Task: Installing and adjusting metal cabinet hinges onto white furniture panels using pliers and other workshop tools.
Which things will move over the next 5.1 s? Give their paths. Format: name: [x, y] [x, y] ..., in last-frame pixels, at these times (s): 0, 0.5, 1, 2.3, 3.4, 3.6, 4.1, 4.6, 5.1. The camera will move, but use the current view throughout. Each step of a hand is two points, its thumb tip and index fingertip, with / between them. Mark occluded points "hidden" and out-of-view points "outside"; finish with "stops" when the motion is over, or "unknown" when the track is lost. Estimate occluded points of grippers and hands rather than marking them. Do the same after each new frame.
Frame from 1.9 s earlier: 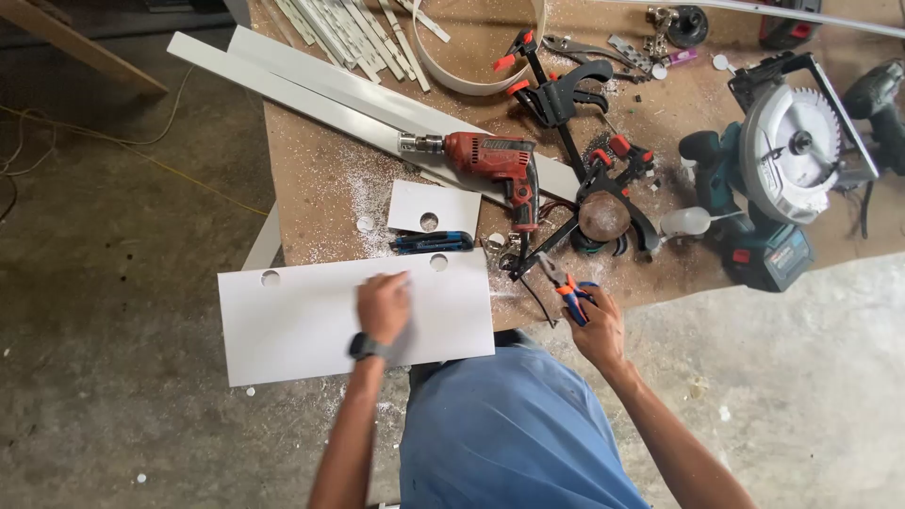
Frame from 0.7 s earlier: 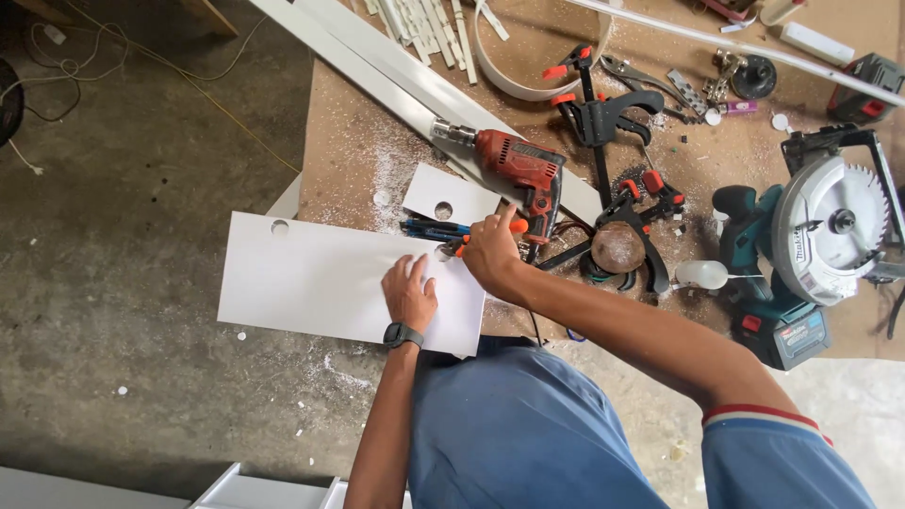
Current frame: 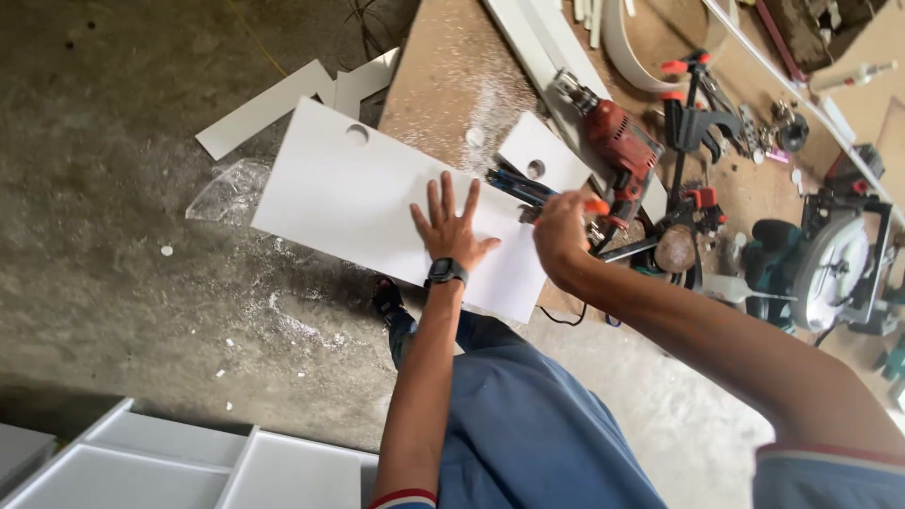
orange and blue pliers: [557, 212] [554, 207] [560, 205] [560, 206] [364, 113] [361, 85] [388, 64] [397, 117] [393, 135]
left hand: [499, 244]/[475, 179] [500, 247]/[477, 180] [503, 244]/[480, 179] [504, 240]/[481, 177] [495, 204]/[473, 177] [487, 198]/[461, 172] [510, 233]/[484, 184] [510, 231]/[482, 179] [501, 226]/[485, 177]
right hand: [562, 240]/[567, 213] [571, 235]/[575, 211] [567, 217]/[573, 200] [578, 222]/[574, 202] [398, 146]/[404, 137] [397, 154]/[403, 144] [415, 128]/[422, 111] [425, 155]/[436, 129] [412, 189]/[420, 173]

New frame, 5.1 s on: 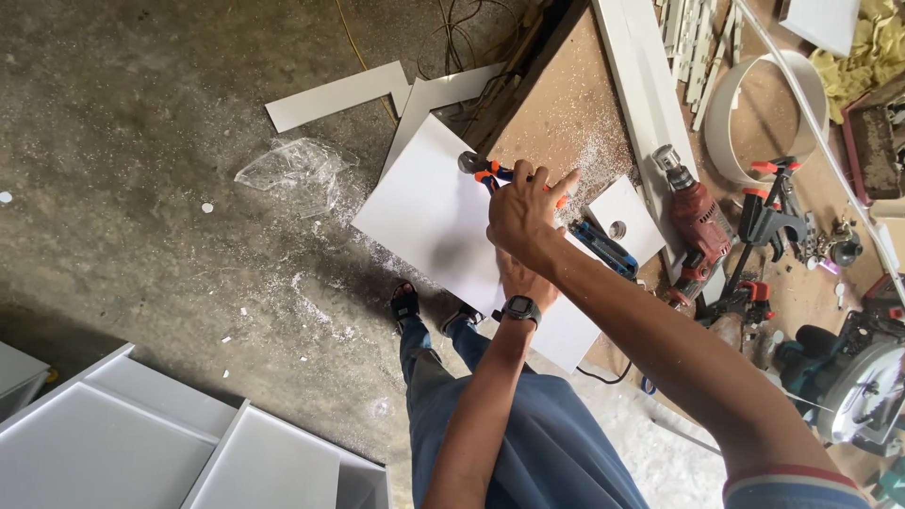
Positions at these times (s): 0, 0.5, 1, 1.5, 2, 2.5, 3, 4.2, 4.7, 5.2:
orange and blue pliers: [498, 174] [486, 178] [481, 192] [740, 338] [734, 267] [746, 287] stops
large white panel with two holes: [481, 246] [481, 246] [481, 246] [481, 246] [481, 246] [481, 246] [481, 246] [495, 267] stops
metal cabinet hinge: [639, 301] [639, 301] [639, 301] [639, 301] [639, 301] [639, 301] [620, 318] [524, 237] [449, 177] [439, 178]
left hand: [559, 277]/[558, 229] [557, 267]/[553, 231] [543, 271]/[546, 228] [562, 306]/[572, 248] [550, 313]/[561, 275] [572, 311]/[573, 275] [558, 310]/[561, 289] [404, 205]/[391, 169] [454, 180]/[459, 161] [430, 179]/[430, 147]
right hand: [503, 229]/[514, 215] [486, 205]/[502, 203] [498, 213]/[499, 214] [710, 360]/[717, 362] [706, 279]/[727, 277] [702, 367]/[704, 360] [653, 326]/[651, 307] [561, 203]/[541, 225] [458, 182]/[451, 169] [453, 178]/[444, 163]

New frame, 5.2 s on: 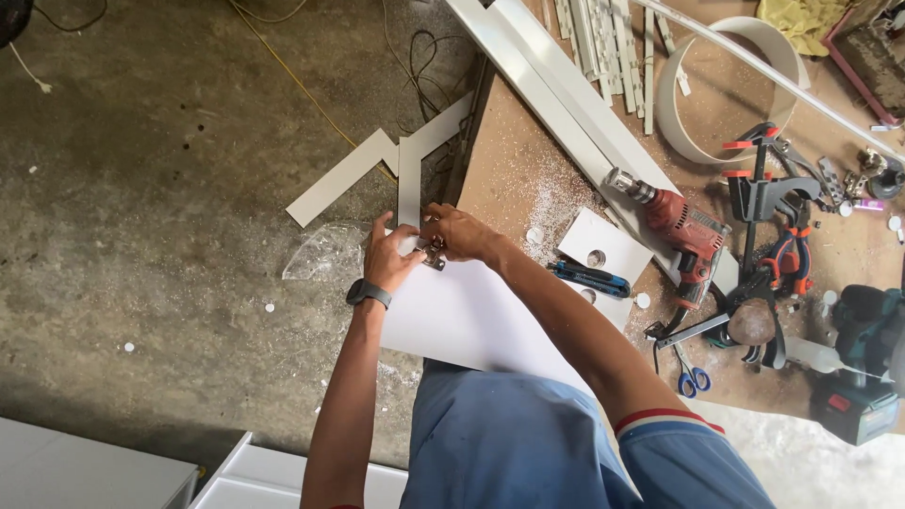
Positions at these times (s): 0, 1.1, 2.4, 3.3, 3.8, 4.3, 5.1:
metal cabinet hinge: [434, 247] [433, 241] [430, 238] [430, 233] [420, 232] [416, 226] [425, 270]
left hand: [420, 258]/[412, 233] [424, 253]/[385, 216] [438, 265]/[369, 218] [432, 237]/[414, 252] [426, 212]/[413, 205] [429, 214]/[418, 220] [435, 262]/[426, 255]
right hand: [438, 252]/[426, 243] [424, 244]/[435, 209] [428, 240]/[437, 205] [499, 363]/[520, 303] [484, 364]/[510, 299] [489, 371]/[494, 303] [481, 365]/[492, 289]

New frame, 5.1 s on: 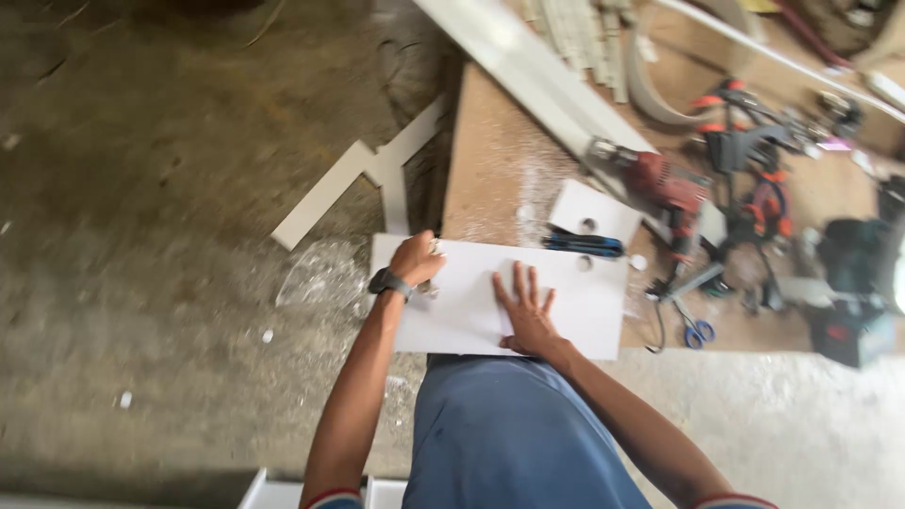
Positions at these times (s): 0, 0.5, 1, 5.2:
metal cabinet hinge: [430, 266] [488, 255] [517, 233] [553, 171]
left hand: [439, 256]/[429, 251] [451, 222]/[452, 222] [443, 214]/[426, 199] unknown
right hand: [499, 350]/[499, 274] [507, 327]/[516, 274] [739, 338]/[742, 329] outside

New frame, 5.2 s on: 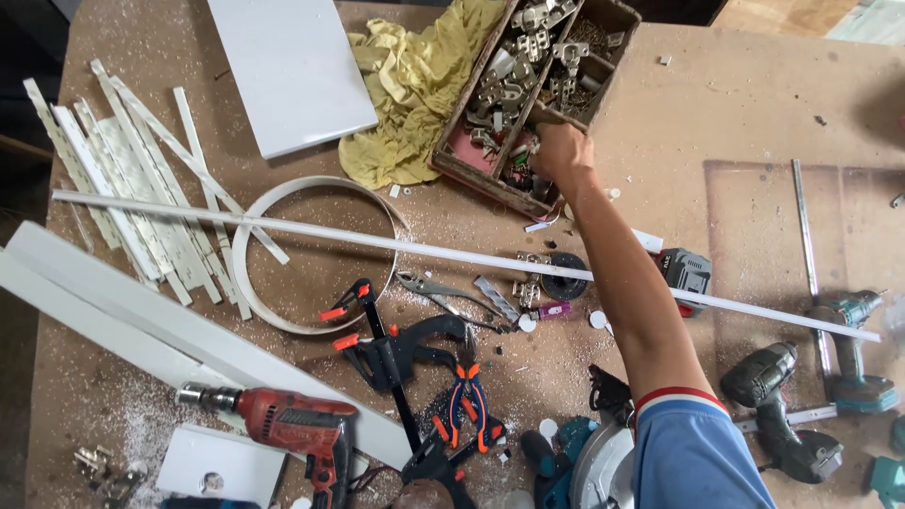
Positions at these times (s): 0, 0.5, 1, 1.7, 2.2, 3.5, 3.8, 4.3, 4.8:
orange and blue pliers: [468, 394] [468, 394] [468, 394] [462, 338] [487, 346] outside outside outside outside
small black tool bit: hidden hidden [458, 206] outside outside outside outside outside outside
right hand: [554, 156]/[547, 142] [531, 159]/[519, 145] [462, 227]/[450, 213] [452, 361]/[471, 345] [464, 360]/[476, 357] outside outside outside outside

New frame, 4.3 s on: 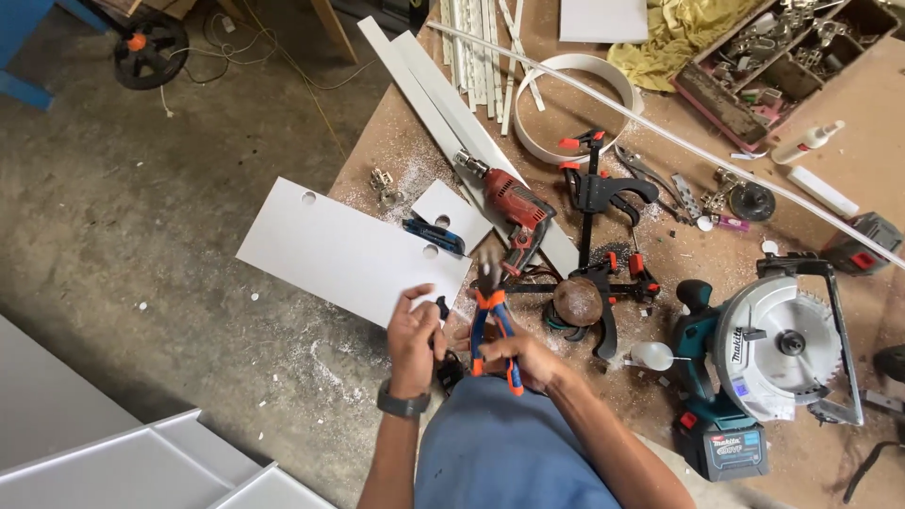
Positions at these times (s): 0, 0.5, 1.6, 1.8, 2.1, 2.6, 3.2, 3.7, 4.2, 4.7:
orange and blue pliers: [492, 314] [472, 327] [493, 306] [495, 306] [504, 303] [535, 311] [523, 313] [513, 312] [510, 320] [508, 307]
small black tool bit: [440, 308] [449, 292] [465, 285] [471, 284] [489, 281] [489, 279] [491, 274] [494, 276] [498, 284] [491, 280]
left hand: [435, 306]/[437, 297] [441, 279]/[443, 291] [468, 283]/[465, 283] [472, 279]/[470, 282] [484, 273]/[483, 276] [484, 271]/[495, 267] [492, 275]/[489, 252] [499, 279]/[494, 266] [497, 285]/[498, 270] [492, 281]/[493, 260]
right hand: [481, 349]/[469, 313] [468, 370]/[462, 320] [513, 337]/[511, 287] [513, 338]/[512, 294] [515, 336]/[518, 303] [530, 351]/[511, 311] [513, 346]/[511, 322] [504, 344]/[510, 316] [506, 355]/[506, 335] [512, 346]/[511, 312]

